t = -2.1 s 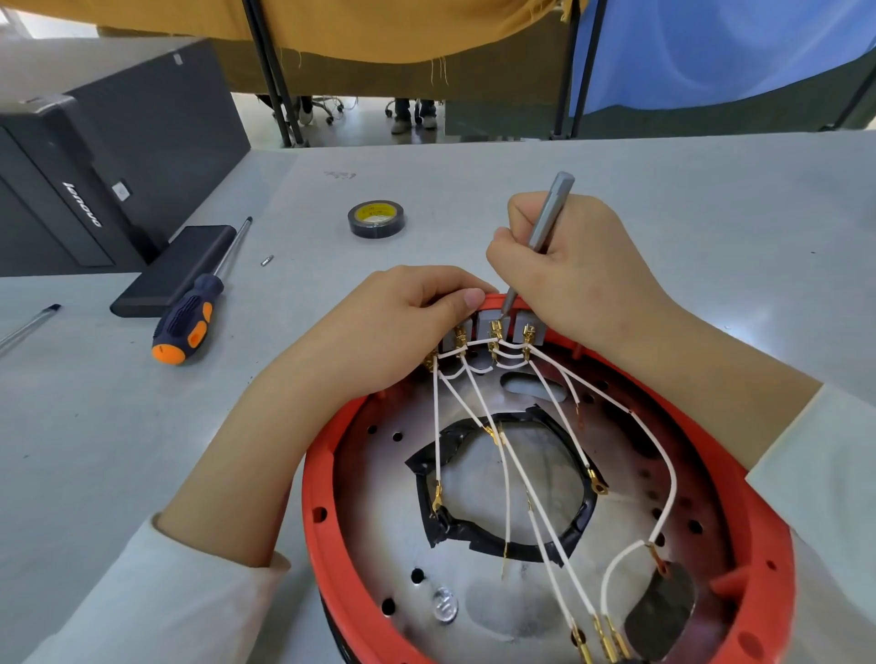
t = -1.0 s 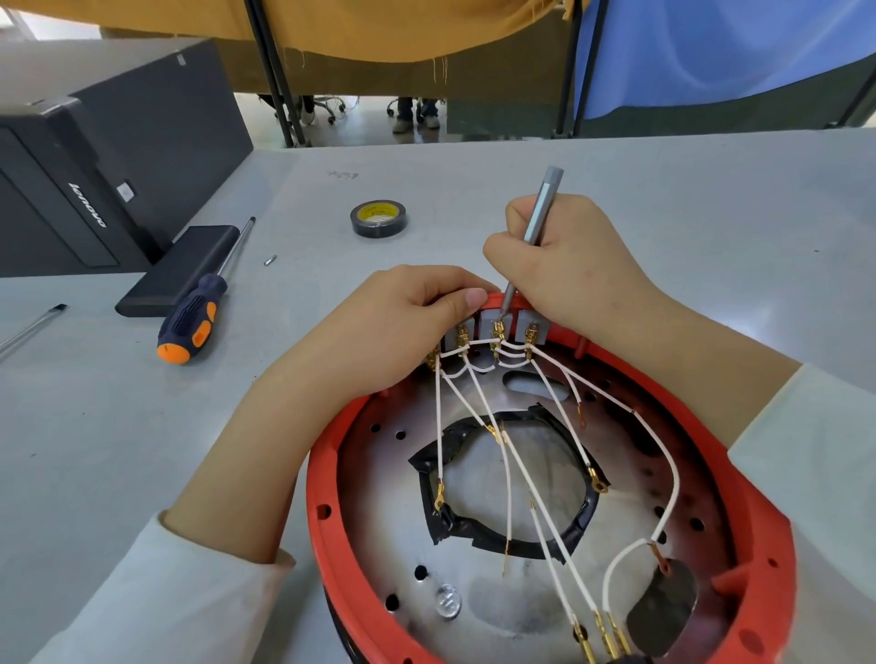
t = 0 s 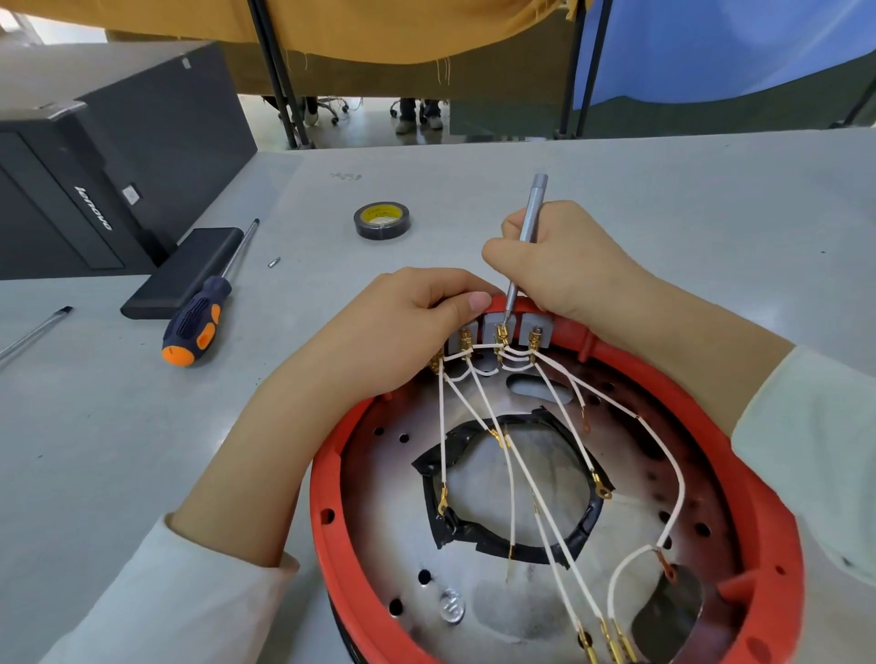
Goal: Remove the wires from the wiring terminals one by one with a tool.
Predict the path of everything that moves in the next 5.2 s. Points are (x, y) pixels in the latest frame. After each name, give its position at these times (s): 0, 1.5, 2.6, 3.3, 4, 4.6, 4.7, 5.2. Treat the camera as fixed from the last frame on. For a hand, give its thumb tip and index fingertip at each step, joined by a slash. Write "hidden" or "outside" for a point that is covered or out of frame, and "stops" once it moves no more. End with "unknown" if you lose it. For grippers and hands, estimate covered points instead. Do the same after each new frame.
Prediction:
slim silver precision screwdriver: (524, 245) (535, 241) (527, 244) (526, 240) (526, 245) (573, 260) (588, 262) (580, 263)
right hand: (492, 248)/(529, 256) (502, 241)/(537, 258) (496, 243)/(531, 257) (481, 217)/(524, 264) (491, 251)/(500, 270) (514, 221)/(561, 260) (529, 226)/(593, 264) (545, 258)/(587, 272)

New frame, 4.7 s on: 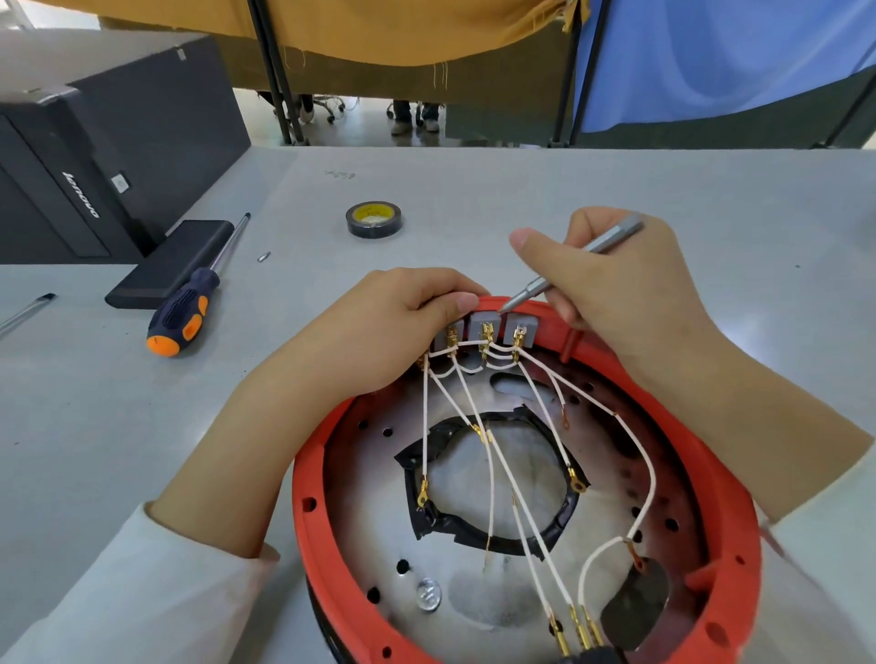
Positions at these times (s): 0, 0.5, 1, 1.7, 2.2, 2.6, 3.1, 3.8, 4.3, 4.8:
left hand: (473, 289)/(501, 302) (471, 289)/(498, 298) (473, 290)/(499, 299) (474, 291)/(503, 300) (476, 291)/(505, 300) (477, 292)/(505, 300) (475, 290)/(504, 299) (475, 291)/(504, 300) (458, 285)/(474, 294) (482, 294)/(482, 326)
right hand: (516, 229)/(576, 268) (530, 261)/(570, 275) (521, 257)/(560, 273) (511, 273)/(551, 284) (512, 267)/(548, 278) (511, 268)/(546, 279) (509, 270)/(548, 282) (510, 265)/(549, 276) (516, 265)/(560, 281) (487, 237)/(552, 268)

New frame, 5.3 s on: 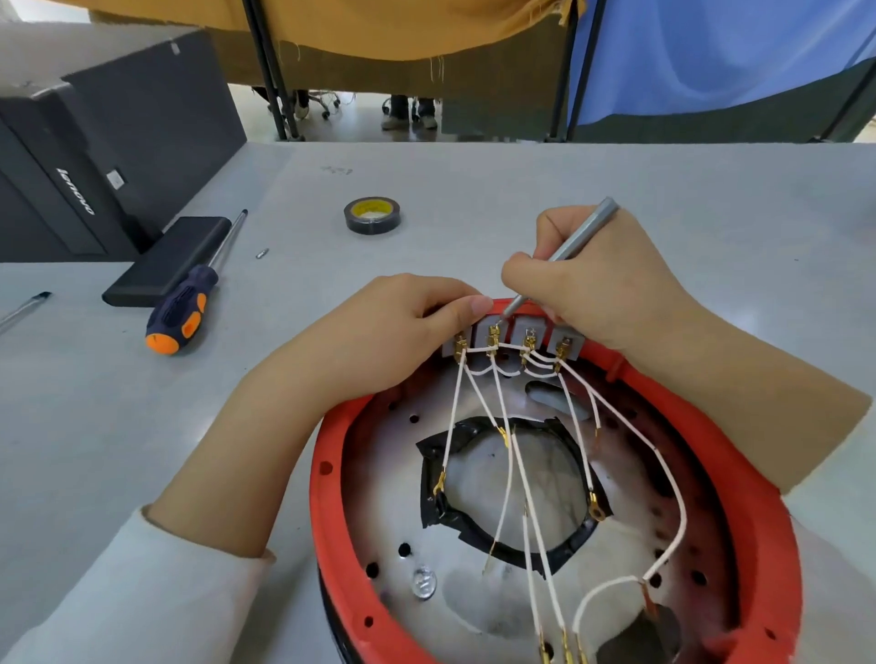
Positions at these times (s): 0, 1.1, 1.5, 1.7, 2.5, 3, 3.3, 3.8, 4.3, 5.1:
round red-rimmed cooker base with white wires: (550, 502) (533, 516) (534, 516) (536, 516) (529, 516) stops
right hand: (505, 261)/(544, 276) (510, 253)/(555, 285) (501, 264)/(548, 290) (505, 269)/(545, 283) (505, 263)/(544, 282) (506, 268)/(546, 277) (496, 268)/(538, 270) (504, 262)/(540, 278) (500, 270)/(538, 277) (473, 233)/(527, 286)

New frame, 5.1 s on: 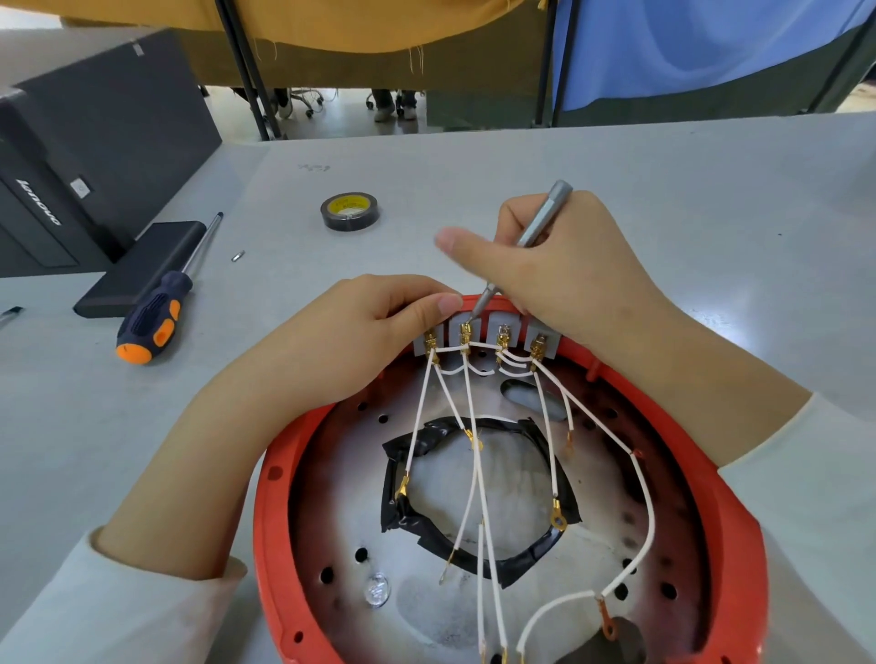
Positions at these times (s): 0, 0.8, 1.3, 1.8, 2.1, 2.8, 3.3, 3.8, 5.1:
slim silver precision screwdriver: (519, 252) (523, 247) (522, 245) (513, 249) (510, 242) (502, 246) (502, 247) (517, 239) (511, 242)
right hand: (439, 223)/(498, 274) (491, 222)/(529, 250) (491, 213)/(509, 258) (471, 183)/(484, 264) (466, 186)/(477, 263) (468, 211)/(473, 259) (466, 219)/(471, 266) (479, 195)/(483, 258) (476, 205)/(477, 261)

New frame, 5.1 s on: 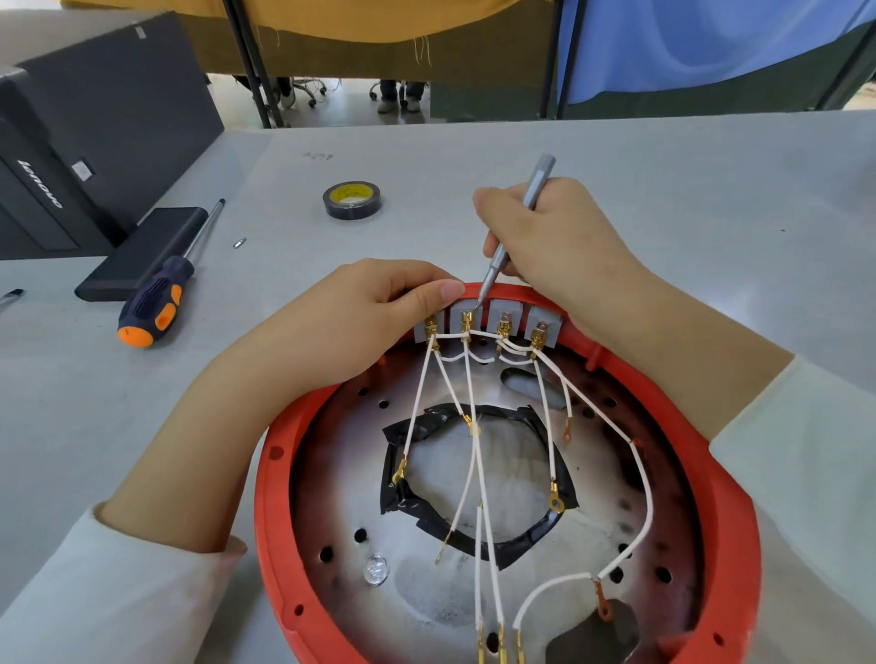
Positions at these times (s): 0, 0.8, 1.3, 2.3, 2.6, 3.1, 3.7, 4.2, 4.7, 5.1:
slim silver precision screwdriver: (515, 230) (504, 235) (506, 226) (482, 236) (479, 240) (538, 224) (528, 240) (533, 244) (532, 240) (526, 239)
right hand: (480, 193)/(480, 249) (465, 207)/(473, 252) (473, 188)/(474, 246) (454, 214)/(459, 259) (445, 221)/(455, 260) (493, 196)/(517, 246) (487, 228)/(523, 258) (488, 192)/(517, 263) (502, 188)/(527, 257) (500, 197)/(530, 251)

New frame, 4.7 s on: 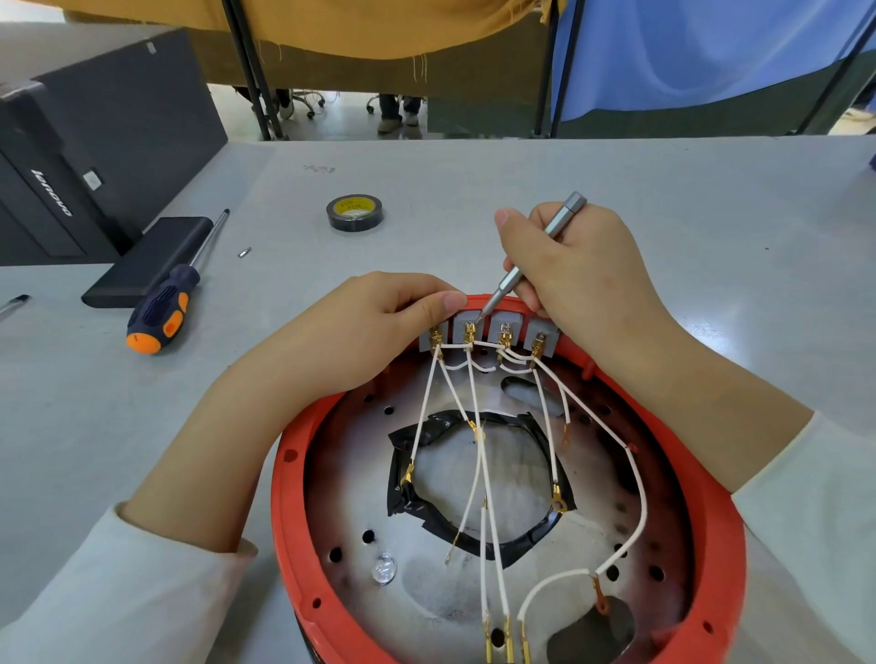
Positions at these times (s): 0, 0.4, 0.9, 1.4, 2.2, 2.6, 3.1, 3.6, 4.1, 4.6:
slim silver precision screwdriver: (532, 256) (526, 255) (503, 254) (490, 256) (532, 254) (530, 256) (516, 248) (497, 251) (489, 254) (497, 240)
right hand: (504, 207)/(527, 272) (502, 215)/(530, 266) (481, 231)/(488, 258) (463, 236)/(472, 260) (484, 247)/(523, 271) (490, 248)/(516, 272) (486, 218)/(524, 259) (470, 236)/(491, 253) (463, 244)/(479, 255) (470, 217)/(506, 242)

